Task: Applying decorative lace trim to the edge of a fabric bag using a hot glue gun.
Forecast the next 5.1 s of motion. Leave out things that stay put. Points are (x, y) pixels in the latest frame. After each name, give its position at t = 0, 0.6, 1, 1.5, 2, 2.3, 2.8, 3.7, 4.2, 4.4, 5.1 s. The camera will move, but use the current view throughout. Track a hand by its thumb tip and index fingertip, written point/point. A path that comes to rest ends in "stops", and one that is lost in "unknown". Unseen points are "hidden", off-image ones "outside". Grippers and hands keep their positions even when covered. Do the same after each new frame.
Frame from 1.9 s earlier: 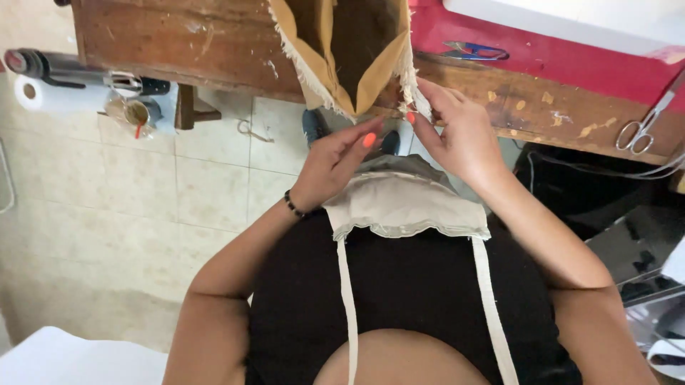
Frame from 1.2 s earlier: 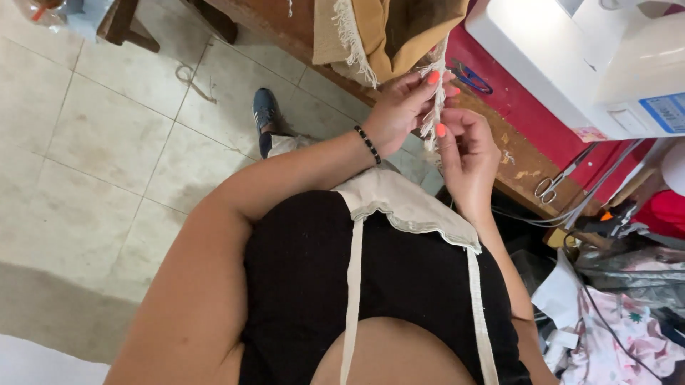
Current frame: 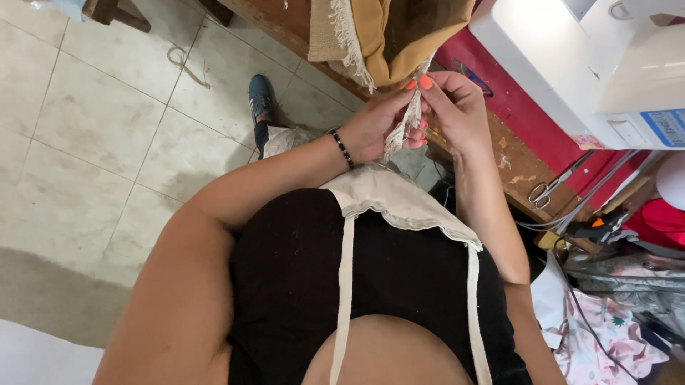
narrow white fringe trim: (411, 110) (407, 98) (401, 108) (406, 96) (394, 108) (389, 113) (389, 100) (394, 100) (382, 105) stops
left hand: (417, 82)/(425, 104) (404, 93)/(410, 108) (393, 96)/(406, 107) (405, 110)/(408, 99) (393, 98)/(411, 114) (389, 99)/(403, 127) (376, 115)/(377, 122) (376, 123)/(366, 103) (358, 108)/(358, 110) (360, 118)/(363, 120) (357, 126)/(362, 110)
right hand: (424, 77)/(422, 83) (422, 81)/(414, 94) (414, 79)/(422, 102) (419, 79)/(426, 104) (415, 87)/(415, 102) (396, 94)/(396, 98) (398, 98)/(402, 103) (375, 106)/(377, 98) (371, 112)/(380, 109) (370, 118)/(375, 99) (367, 121)/(373, 123)

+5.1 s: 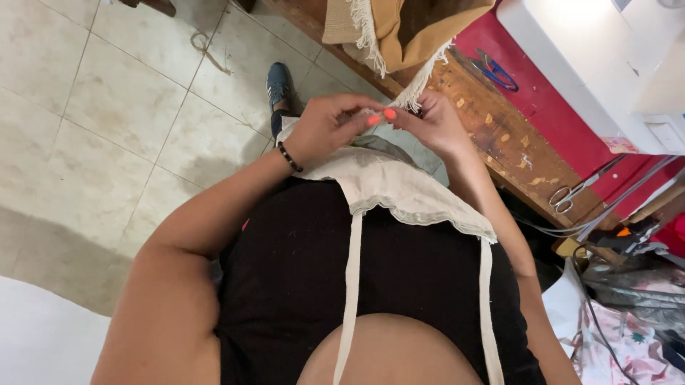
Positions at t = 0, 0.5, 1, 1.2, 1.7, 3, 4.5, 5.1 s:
tan fabric bag: (405, 29) (405, 29) (405, 29) (405, 29) (405, 29) outside outside outside
narrow white fringe trim: (402, 99) (388, 103) (395, 97) (395, 101) (414, 88) (405, 75) (342, 55) (352, 37)
left hand: (373, 117)/(379, 101) (366, 119)/(371, 106) (369, 133)/(372, 104) (368, 118)/(372, 107) (405, 113)/(406, 99) (373, 97)/(377, 81) (337, 27)/(343, 37) (332, 8)/(336, 7)
right hand: (383, 112)/(390, 115) (373, 122)/(374, 103) (378, 114)/(383, 123) (375, 119)/(379, 125) (394, 133)/(395, 120) (443, 76)/(438, 78) (355, 75)/(358, 63) (351, 75)/(367, 65)

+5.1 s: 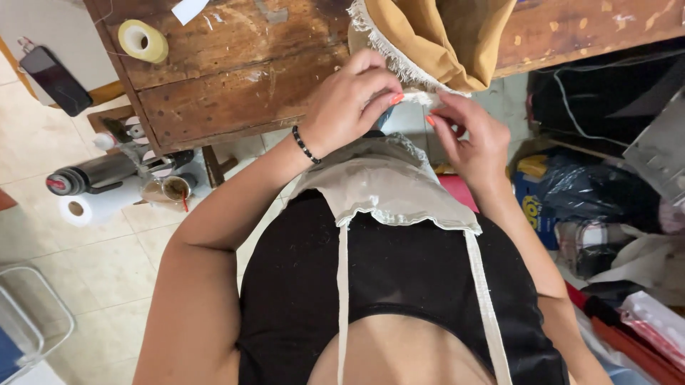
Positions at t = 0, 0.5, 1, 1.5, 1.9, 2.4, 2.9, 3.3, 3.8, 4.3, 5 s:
tan fabric bag: (430, 38) (435, 35) (432, 29) (419, 20) (411, 21) (406, 31) (414, 28) (431, 30) (444, 26) (447, 19) (450, 17)
narrow white fringe trim: (420, 97) (417, 82) (405, 86) (403, 91) (387, 98) (383, 104) (409, 97) (426, 91) (437, 88) (427, 92) (435, 90)
left hand: (396, 97)/(396, 93) (399, 65)/(395, 66) (361, 105)/(359, 97) (395, 101)/(397, 90) (334, 154)/(332, 148) (329, 165)/(328, 160) (421, 88)/(409, 87) (426, 83)/(419, 84) (422, 82)/(414, 85) (379, 119)/(378, 108) (390, 103)/(391, 90)
right hand: (435, 117)/(443, 103) (449, 104)/(446, 89) (449, 99)/(445, 83) (450, 95)/(449, 77) (448, 95)/(447, 77) (447, 98)/(446, 80) (443, 102)/(448, 80) (447, 103)/(450, 82) stops

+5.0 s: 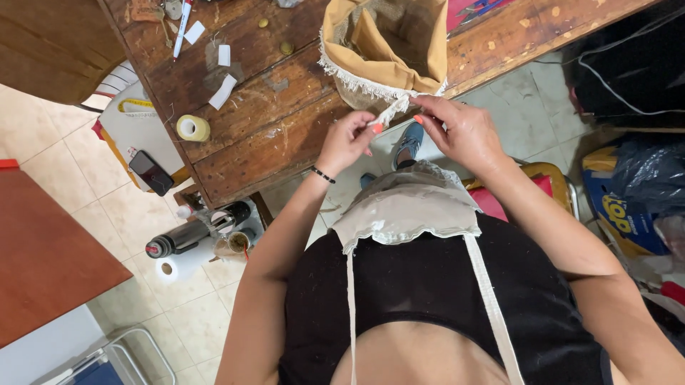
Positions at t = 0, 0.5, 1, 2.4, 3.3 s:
narrow white fringe trim: (394, 109) (404, 101) (410, 100) (388, 117) (385, 116)
left hand: (377, 130)/(376, 119) (402, 105)/(402, 92) (403, 103)/(400, 91) (368, 118)/(363, 112) outside
right hand: (420, 118)/(415, 101) (421, 119)/(415, 101) (422, 120)/(414, 107) (417, 122)/(408, 111) outside

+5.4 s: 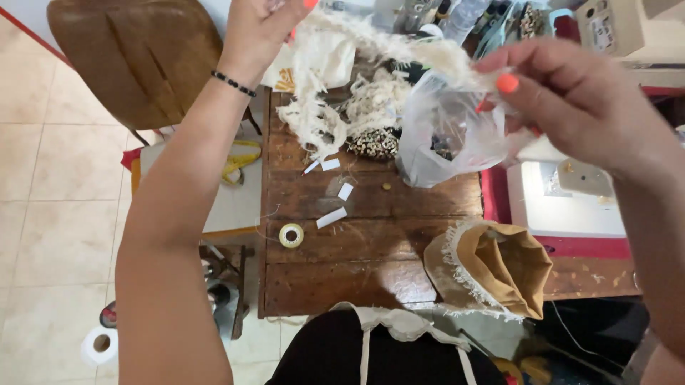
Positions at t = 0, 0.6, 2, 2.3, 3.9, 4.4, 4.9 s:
short frayed cream lace strip: (401, 48) (475, 130) (422, 135) (412, 143) hidden hidden hidden
long frayed cream lace strip: (312, 107) (313, 108) (313, 108) (313, 108) (313, 108) (313, 108) (354, 135)
left hand: (309, 2)/outside (457, 150)/(469, 108) (411, 146)/(403, 153) (388, 120)/(392, 119) unknown
right hand: (508, 88)/(480, 72) (465, 131)/(463, 109) (420, 142)/(424, 146) (441, 149)/(442, 149) unknown

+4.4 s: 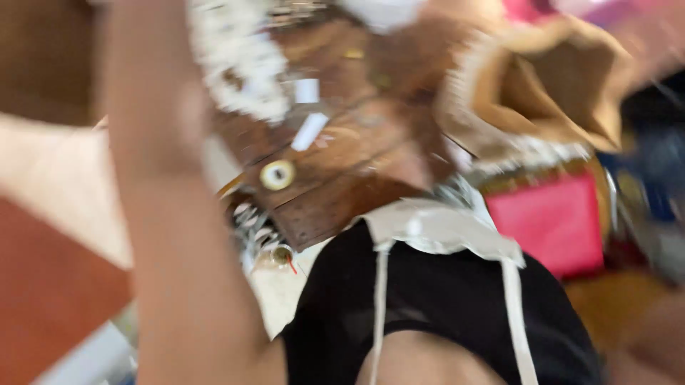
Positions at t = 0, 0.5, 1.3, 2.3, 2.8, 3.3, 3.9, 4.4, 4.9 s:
long frayed cream lace strip: (241, 59) (259, 75) (259, 68) (311, 101) (306, 147) (336, 139) (413, 118) (435, 136) (492, 180)

